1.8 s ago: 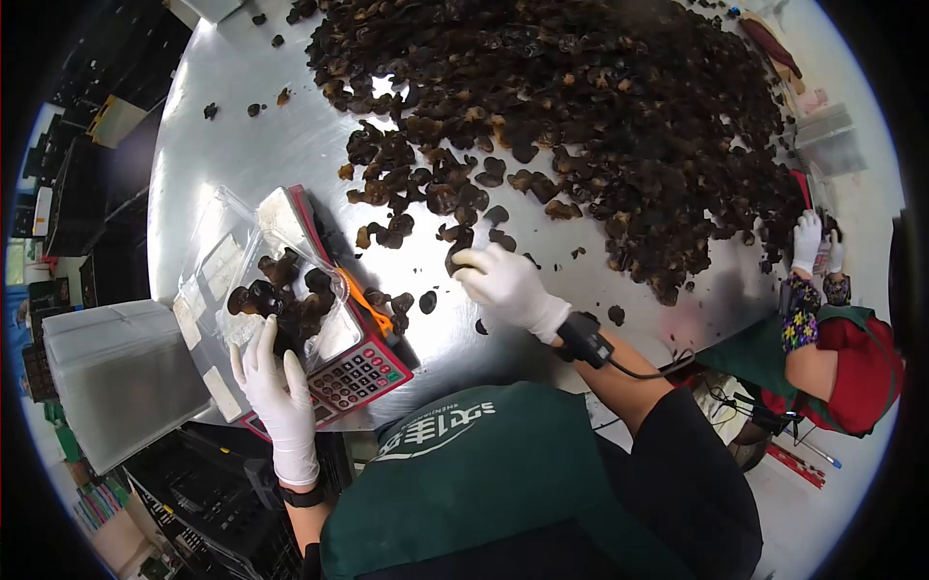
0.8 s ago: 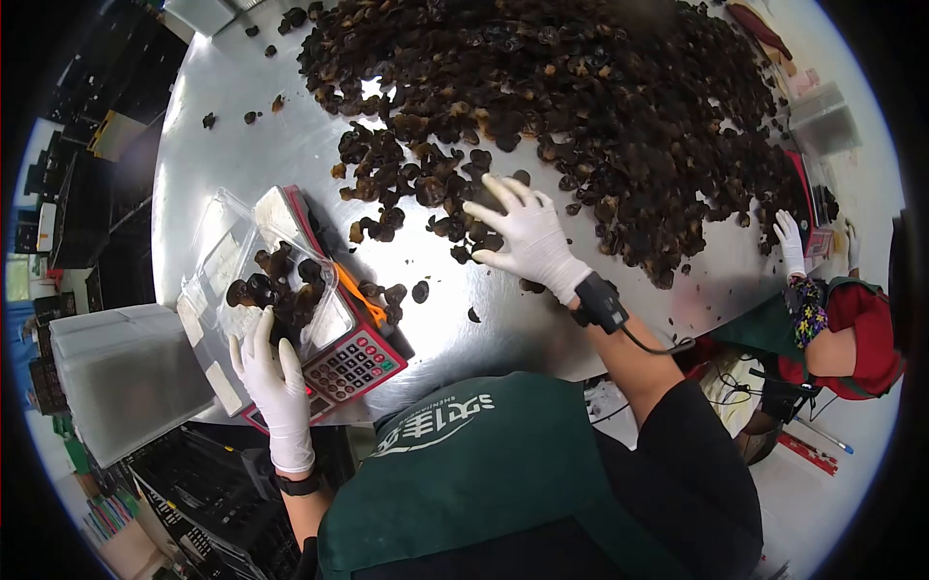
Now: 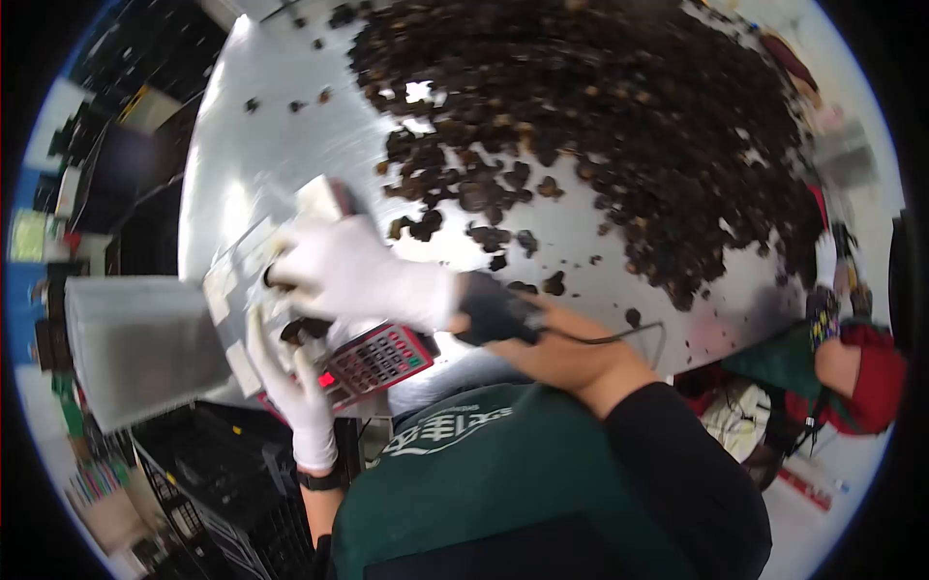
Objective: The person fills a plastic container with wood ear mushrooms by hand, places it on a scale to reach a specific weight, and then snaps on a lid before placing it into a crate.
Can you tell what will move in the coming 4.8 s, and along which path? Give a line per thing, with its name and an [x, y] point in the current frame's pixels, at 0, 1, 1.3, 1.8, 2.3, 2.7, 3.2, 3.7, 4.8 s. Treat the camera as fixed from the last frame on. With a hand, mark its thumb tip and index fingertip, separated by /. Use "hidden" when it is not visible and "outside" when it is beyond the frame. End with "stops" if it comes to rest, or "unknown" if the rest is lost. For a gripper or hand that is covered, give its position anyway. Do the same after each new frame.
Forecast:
handful of wood ear mushrooms: [276, 275] [319, 267] [319, 267] [319, 267] [319, 267] hidden hidden hidden hidden
handful of wood ear mushrooms: hidden hidden hidden [528, 131] [538, 161] [320, 252] [298, 258] [291, 284] [311, 285]
left hand: [298, 344]/[252, 313] [313, 330]/[288, 288] [311, 334]/[288, 290] [313, 332]/[287, 291] [317, 335]/[287, 289] [257, 356]/[220, 327] [304, 321]/[295, 313] [284, 369]/[276, 352] [310, 359]/[298, 330]
right hand: [301, 294]/[293, 277] [521, 253]/[525, 237] [519, 214]/[530, 210] [524, 133]/[522, 113] [532, 127]/[511, 131] [281, 234]/[277, 232] [256, 241]/[250, 248] [281, 313]/[236, 278] [668, 341]/[665, 322]

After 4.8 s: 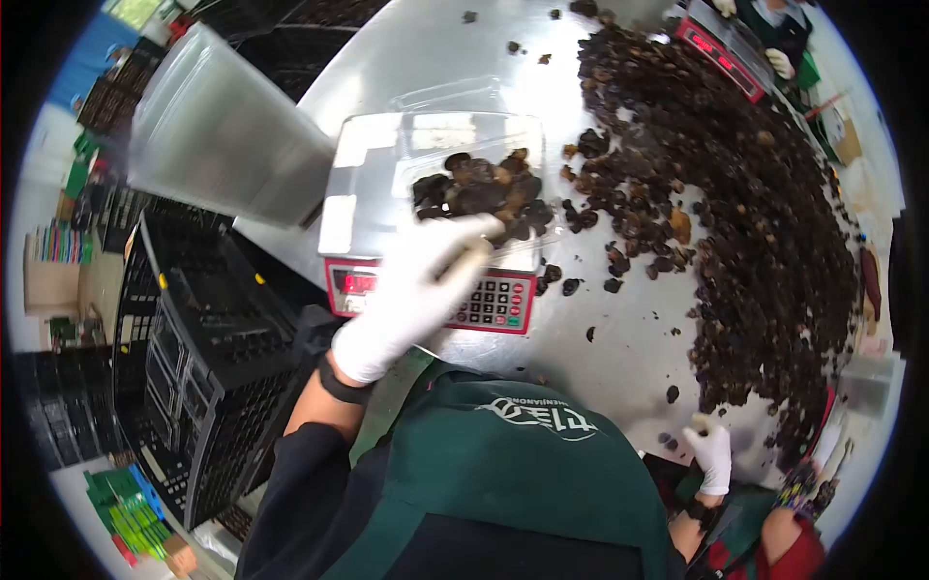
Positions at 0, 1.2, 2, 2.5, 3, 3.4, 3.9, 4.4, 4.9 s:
clear plastic clamshell container: [470, 191] [470, 191] [470, 191] [470, 191] [470, 191] [470, 191] [483, 200] [471, 221] [137, 404]
handful of wood ear mushrooms: [479, 186] [479, 186] [479, 186] [479, 186] [479, 186] [479, 186] [482, 199] [456, 235] [135, 411]
small clump of wood ear mushrooms: hidden [580, 211] [566, 331] [560, 335] [584, 294] [612, 272] [576, 240] [568, 309] [489, 329]
left hand: [482, 260]/[492, 226] [371, 139]/[375, 114] [541, 345]/[559, 304] [525, 332]/[535, 300] [393, 126]/[371, 109] [379, 141]/[383, 95] [434, 261]/[404, 197] [368, 343]/[330, 257] [143, 455]/[126, 451]
right hand: [687, 428]/[692, 413] [552, 211]/[557, 197] [548, 321]/[537, 319] [549, 330]/[528, 323] [577, 294]/[560, 280] [605, 269]/[596, 264] [563, 217]/[564, 239] [552, 262]/[557, 287] [454, 299]/[457, 306]

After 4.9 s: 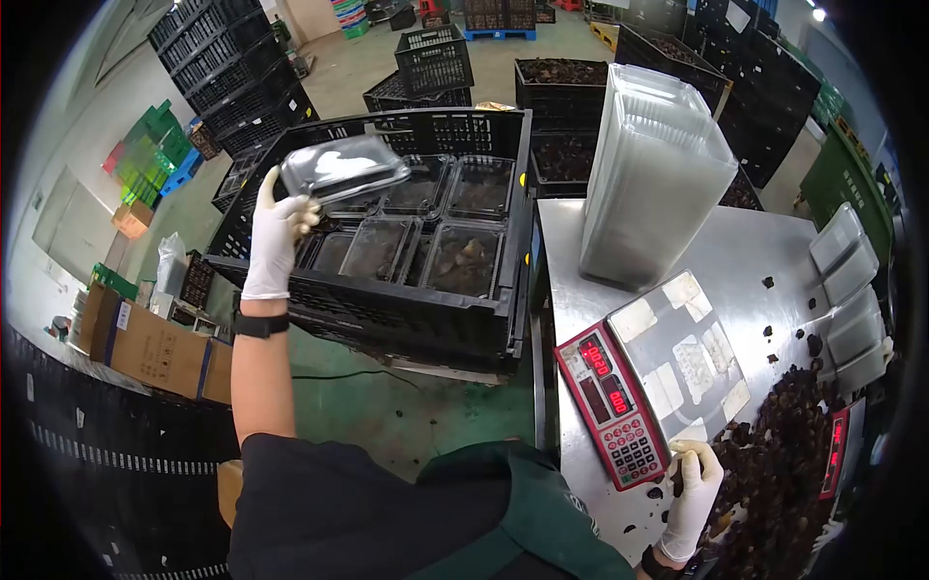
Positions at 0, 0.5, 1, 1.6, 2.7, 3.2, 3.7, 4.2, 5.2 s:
clear plastic clamshell container: [345, 171] [321, 239] [316, 237] [312, 243] [308, 246] hidden hidden hidden hidden
clear plastic clamshell container: hidden hidden hidden hidden hidden hidden hidden [731, 377] [712, 391]
handful of wood ear mushrooms: [345, 174] [317, 244] [315, 240] [308, 251] [305, 253] hidden hidden hidden hidden
small clump of wood ear mushrooms: [679, 476] [683, 501] [671, 531] [667, 529] [663, 521] [662, 528] [660, 570] hidden hidden
left hand: [308, 201]/[287, 171] [335, 244]/[315, 228] [314, 268]/[285, 226] [333, 243]/[305, 242] [326, 248]/[299, 226] [555, 120]/[565, 100] [646, 113]/[640, 107] [713, 390]/[726, 394] [672, 437]/[696, 433]
right hand: [689, 447]/[675, 450] [694, 479]/[682, 478] [689, 513]/[677, 513] [681, 508]/[673, 509] [672, 503]/[663, 501] [670, 515]/[661, 513] [674, 556]/[671, 551] [745, 506]/[752, 502] [756, 473]/[755, 469]

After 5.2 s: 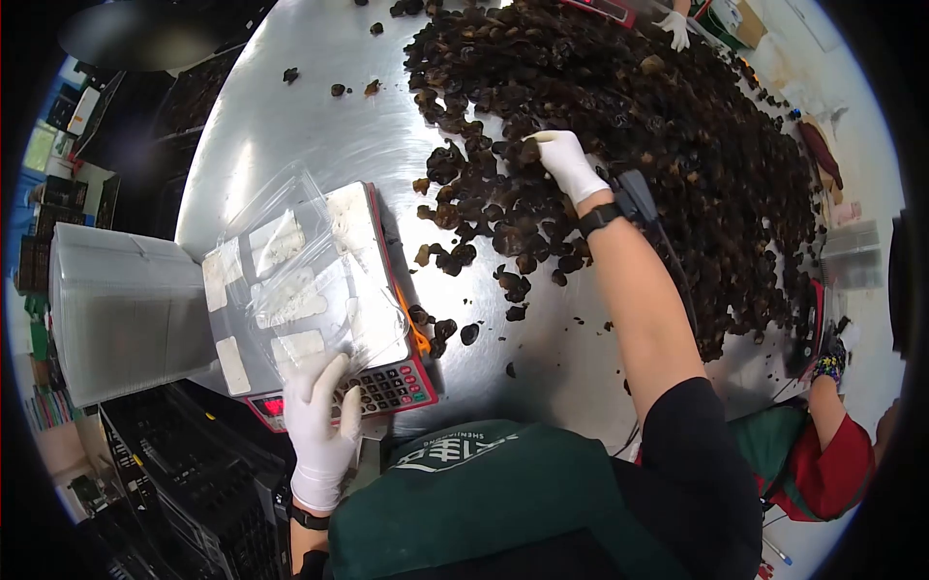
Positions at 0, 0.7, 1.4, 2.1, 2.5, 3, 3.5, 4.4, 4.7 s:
handful of wood ear mushrooms: [528, 157] [300, 335] [334, 316] [334, 316] [334, 316] [334, 316] [334, 316] hidden hidden
yellowish-brown mushroom piece: [581, 212] [581, 212] [612, 230] hidden hidden hidden hidden hidden hidden
handful of wood ear mushrooms: hidden hidden hidden hidden [512, 204] [499, 195] [488, 184] [335, 313] [335, 313]
handful of wood ear mushrooms: hidden hidden hidden hidden hidden hidden hidden [449, 168] [477, 158]
left hand: [340, 389]/[337, 359] [306, 359]/[279, 327] [301, 335]/[289, 309] [329, 343]/[323, 301] [314, 359]/[300, 315] [311, 361]/[298, 319] [288, 363]/[271, 333] [317, 358]/[286, 308] [316, 360]/[285, 314]
right hand: [521, 142]/[516, 142] [310, 320]/[300, 303] [605, 228]/[611, 216] [647, 365]/[665, 332] [507, 234]/[510, 216] [505, 209]/[501, 181] [471, 176]/[460, 178] [445, 184]/[438, 161] [467, 157]/[464, 155]

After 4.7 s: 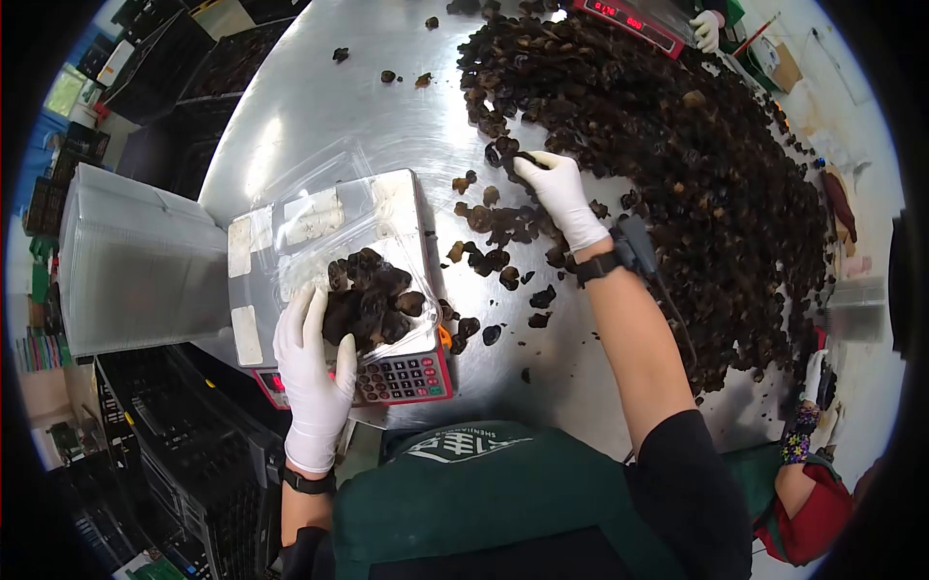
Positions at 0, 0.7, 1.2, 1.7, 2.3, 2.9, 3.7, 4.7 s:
handful of wood ear mushrooms: [520, 165] [310, 312] [356, 295] stops
left hand: [342, 340]/[319, 290] [336, 342]/[274, 288] [310, 337]/[258, 280] [210, 354]/[174, 323] [306, 340]/[286, 293] [318, 324]/[319, 286] [352, 297]/[342, 297] [358, 299]/[354, 267]
right hand: [514, 163]/[510, 160] [319, 332]/[305, 275] [566, 252]/[576, 222] [574, 235]/[578, 223] [337, 288]/[318, 267] [417, 308]/[418, 299] [418, 295]/[421, 286] [397, 301]/[401, 296]

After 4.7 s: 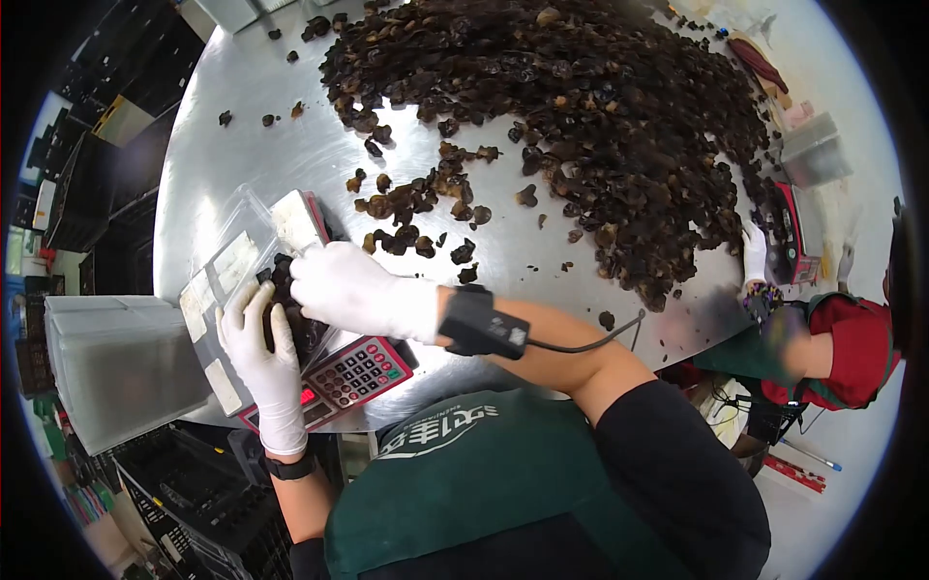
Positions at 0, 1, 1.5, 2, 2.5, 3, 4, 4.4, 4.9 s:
clear plastic clamshell container: [279, 283] [279, 283] [279, 283] [279, 283] [279, 283] [279, 283] [288, 318] [281, 309] [184, 481]
handful of wood ear mushrooms: [287, 297] [287, 297] [287, 297] [287, 297] [287, 297] [287, 297] [286, 316] [282, 307] [184, 484]
left hand: [280, 311]/[266, 285] [218, 394]/[210, 376] [195, 432]/[184, 418] [208, 388]/[194, 369] [188, 349]/[175, 328] [177, 315]/[167, 303] [252, 390]/[227, 357] [267, 385]/[246, 352] [214, 563]/[175, 534]
right hand: [312, 301]/[314, 296] [410, 231]/[395, 209] [417, 228]/[406, 220] [274, 319]/[238, 318] [270, 293]/[238, 281] [461, 204]/[440, 196] [328, 294]/[313, 255] [342, 301]/[320, 253] [229, 460]/[187, 384]

